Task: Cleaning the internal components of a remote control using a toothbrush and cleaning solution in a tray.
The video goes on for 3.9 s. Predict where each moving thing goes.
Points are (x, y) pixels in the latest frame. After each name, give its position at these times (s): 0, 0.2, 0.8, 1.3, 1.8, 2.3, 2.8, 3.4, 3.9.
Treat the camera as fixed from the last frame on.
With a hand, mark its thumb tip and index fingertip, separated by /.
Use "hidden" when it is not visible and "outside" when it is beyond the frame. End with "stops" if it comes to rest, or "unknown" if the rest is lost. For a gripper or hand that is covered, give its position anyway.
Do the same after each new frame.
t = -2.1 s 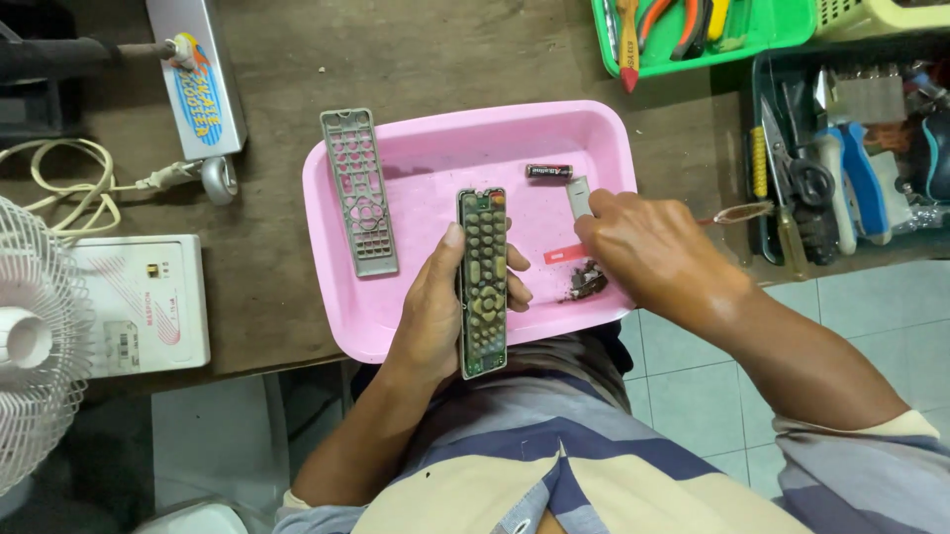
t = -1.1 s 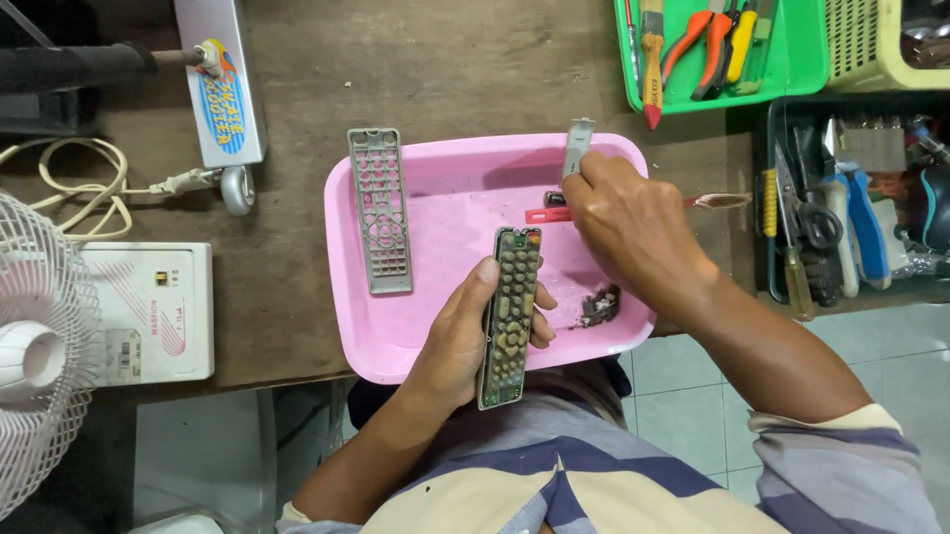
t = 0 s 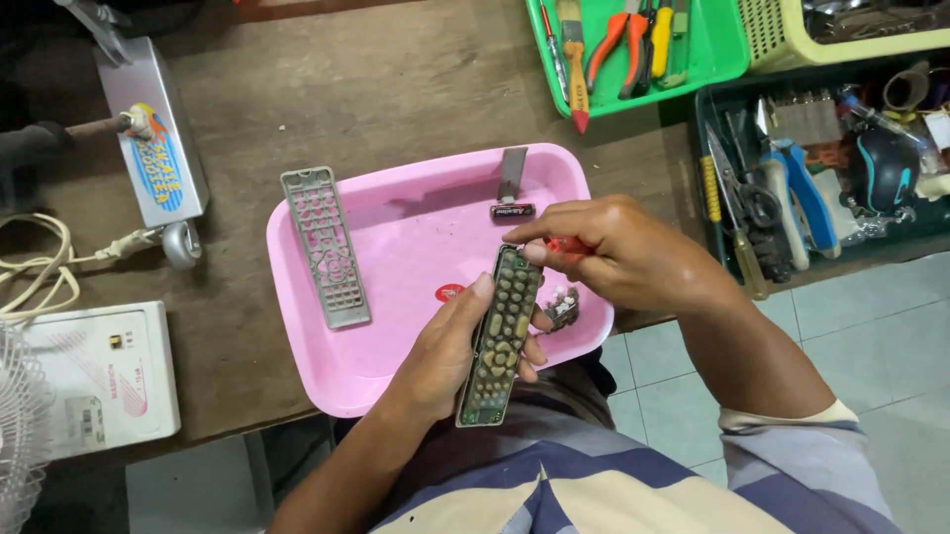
opened remote control body with rubber keypad: (500, 335) (504, 334) (532, 280) (534, 243) (505, 231) (472, 216) (459, 196) (458, 226) (460, 230)
red toothbrush: (572, 246) (574, 227) (629, 193) (646, 186) (688, 187) (612, 201) (619, 114) (607, 191) (614, 239)
left hand: (489, 282)/(537, 305) (494, 281)/(536, 307) (486, 292)/(455, 306) (530, 297)/(503, 226) (502, 281)/(484, 215) (476, 264)/(465, 200) (459, 242)/(457, 177) (455, 266)/(451, 208) (457, 271)/(453, 210)
right hand: (525, 251)/(503, 240) (535, 249)/(520, 259) (573, 204)/(573, 226) (593, 165)/(576, 183) (788, 146)/(669, 169) (702, 164)/(607, 189) (620, 85)/(619, 102) (576, 191)/(589, 176) (592, 228)/(603, 230)

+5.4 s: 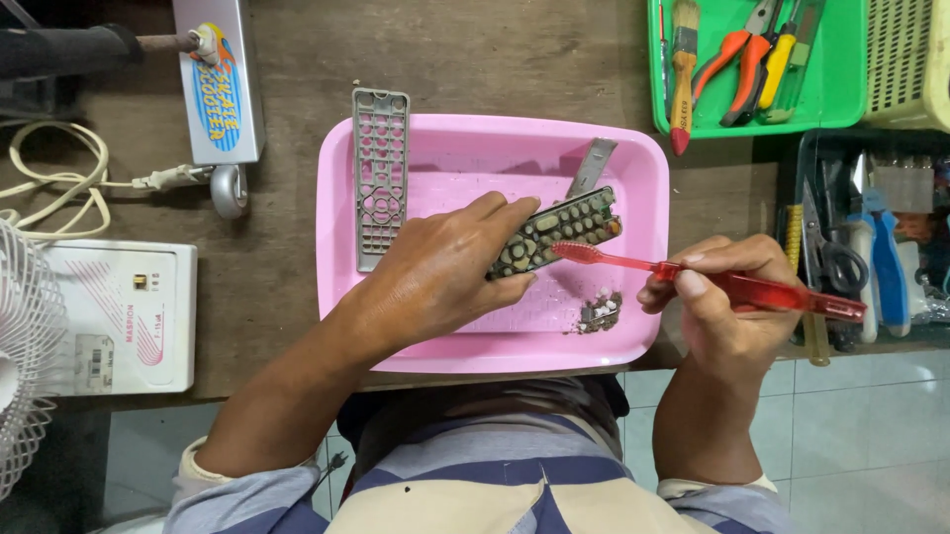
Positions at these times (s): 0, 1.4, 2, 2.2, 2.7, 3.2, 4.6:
red toothbrush: (705, 277) (686, 301) (699, 301) (694, 283) (698, 279) (693, 286) (689, 293)
right hand: (685, 272)/(697, 263) (669, 294)/(680, 285) (683, 298)/(689, 283) (683, 278)/(694, 267) (682, 272)/(695, 262) (677, 280)/(688, 271) (663, 281)/(678, 275)

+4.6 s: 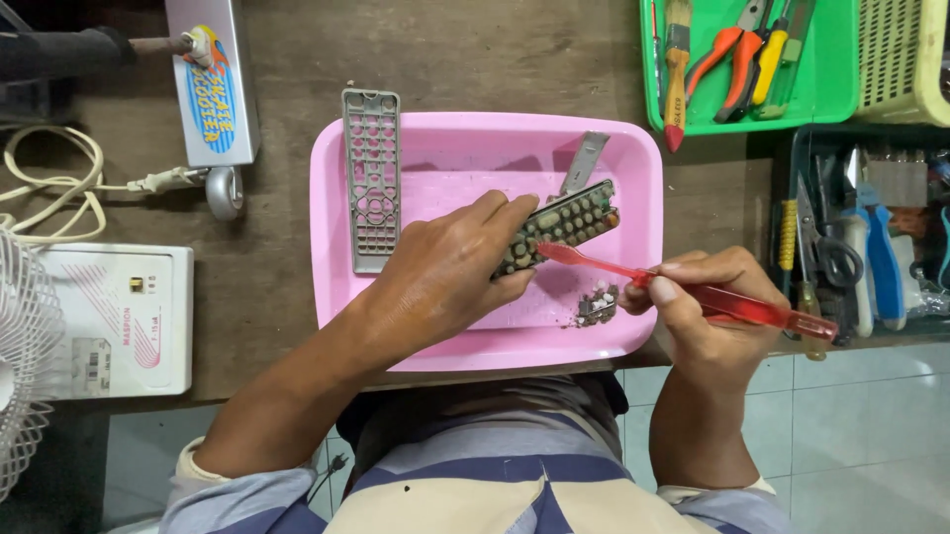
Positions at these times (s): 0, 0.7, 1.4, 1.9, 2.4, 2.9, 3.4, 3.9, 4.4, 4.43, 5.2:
opened remote control body with rubber keypad: (540, 236) (549, 258) (568, 283) (570, 287) (574, 286) (578, 289) (581, 296) (571, 286) stops
red toothbrush: (683, 289) (702, 351) (683, 367) (664, 391) (677, 377) (689, 387) (707, 372) (715, 368) (720, 349) (716, 349) (696, 360)
left hand: (526, 273)/(532, 207) (540, 301)/(537, 223) (561, 323)/(554, 252) (563, 329)/(555, 258) (562, 323)/(558, 256) (561, 326)/(563, 256) (567, 329)/(568, 268) (557, 322)/(550, 259) stops
right hand: (657, 278)/(672, 272) (676, 334)/(698, 333) (650, 352)/(681, 351) (632, 378)/(656, 374) (643, 351)/(664, 363) (652, 368)/(677, 373) (674, 353)/(699, 354) (685, 350)/(709, 352) (686, 327)/(715, 336) (681, 328)/(709, 337) (662, 344)/(690, 346)

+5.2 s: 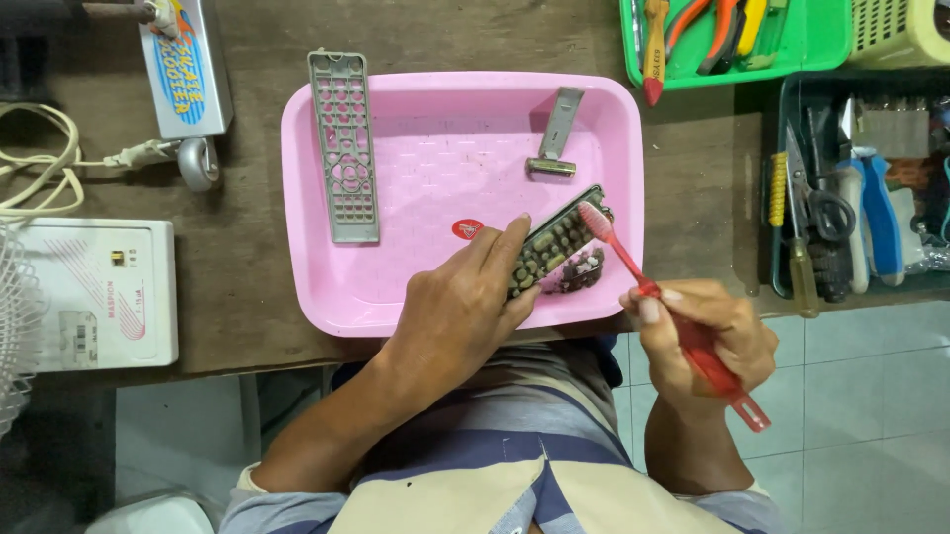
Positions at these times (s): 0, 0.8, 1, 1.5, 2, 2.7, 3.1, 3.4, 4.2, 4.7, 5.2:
red toothbrush: (672, 314) (646, 344) (659, 352) (669, 345) (686, 337) (672, 327) (681, 303) (664, 300) (711, 284) (674, 318) (691, 321)
right hand: (639, 301)/(666, 301) (615, 332)/(639, 331) (627, 336)/(649, 345) (638, 338)/(662, 330) (653, 329)/(678, 318) (639, 317)/(661, 311) (653, 292)/(666, 289) (638, 297)/(654, 292) (693, 275)/(703, 266) (648, 310)/(669, 304) (664, 309)/(684, 308)

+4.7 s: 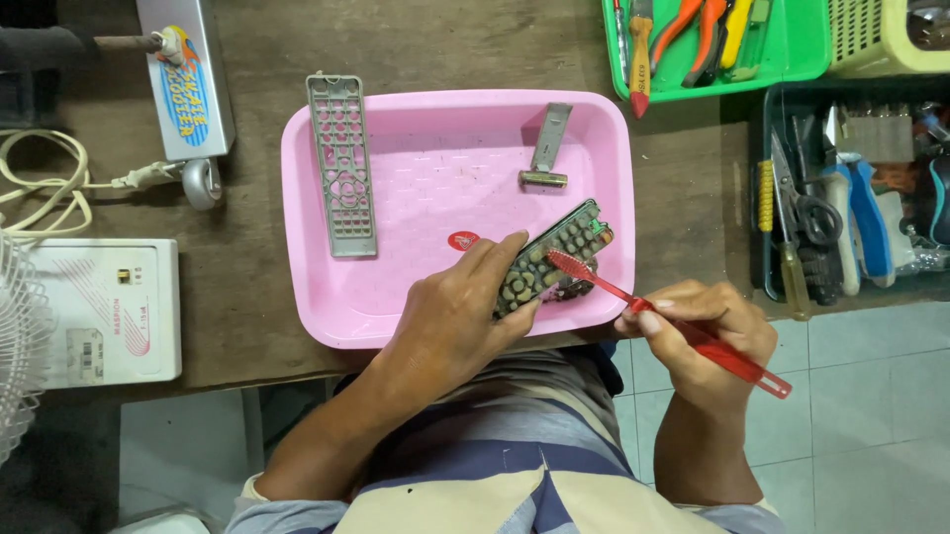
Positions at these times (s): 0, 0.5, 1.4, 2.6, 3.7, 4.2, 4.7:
opened remote control body with rubber keypad: (540, 266) (543, 265) (534, 255) (537, 269) (603, 235) (629, 192) (616, 205)
red toothbrush: (665, 322) (682, 324) (696, 319) (714, 305) (726, 242) (771, 156) (760, 158)
left hand: (532, 304)/(524, 238) (533, 304)/(521, 238) (523, 292)/(509, 228) (527, 304)/(524, 229) (602, 297)/(577, 192) (648, 328)/(632, 162) (634, 214)/(636, 72)
right hand: (640, 316)/(659, 309) (656, 314)/(675, 312) (670, 307)/(689, 305) (687, 299)/(711, 291) (708, 206)/(650, 171) (727, 125)/(694, 129) (714, 131)/(665, 137)

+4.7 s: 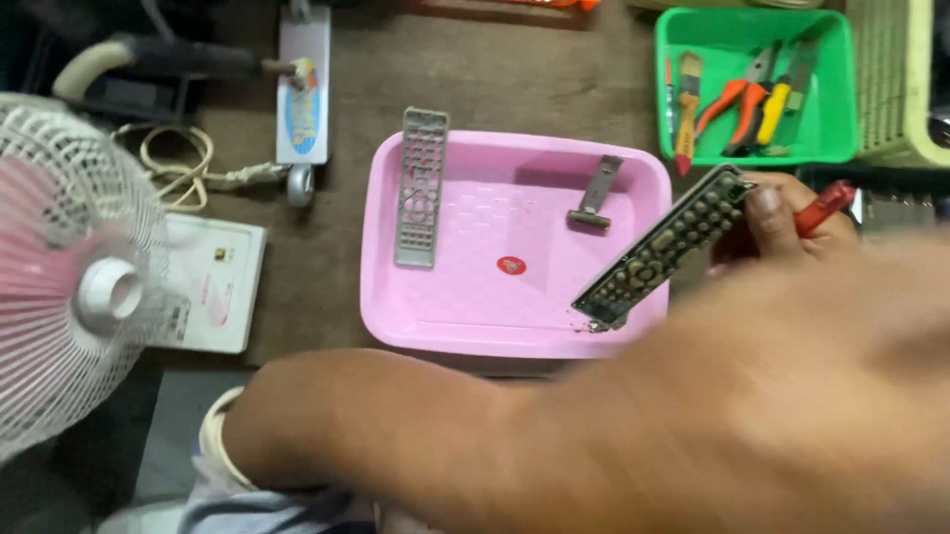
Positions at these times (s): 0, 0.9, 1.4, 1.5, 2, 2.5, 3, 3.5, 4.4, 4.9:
opened remote control body with rubber keypad: (665, 248) (553, 207) (539, 182) (538, 187) (539, 229) (536, 232) (539, 236) stops
red toothbrush: (802, 223) (754, 252) (672, 244) (676, 233) (690, 237) (655, 222) (643, 227) (652, 234) (675, 234) (676, 241)
left hand: (708, 232)/(715, 130) (544, 152)/(585, 203) (530, 128)/(577, 176) (527, 132)/(577, 177) (522, 178)/(575, 202) (515, 187)/(561, 207) (517, 193)/(562, 214) (522, 195)/(567, 218) stops
right hand: (763, 194)/(715, 196) (844, 256)/(726, 229) (691, 254)/(656, 231) (692, 241)/(658, 220) (660, 230)/(675, 214) (627, 225)/(631, 202) (624, 226)/(618, 213) (633, 228)/(626, 220) (665, 227)/(648, 221) (662, 235)/(645, 230)

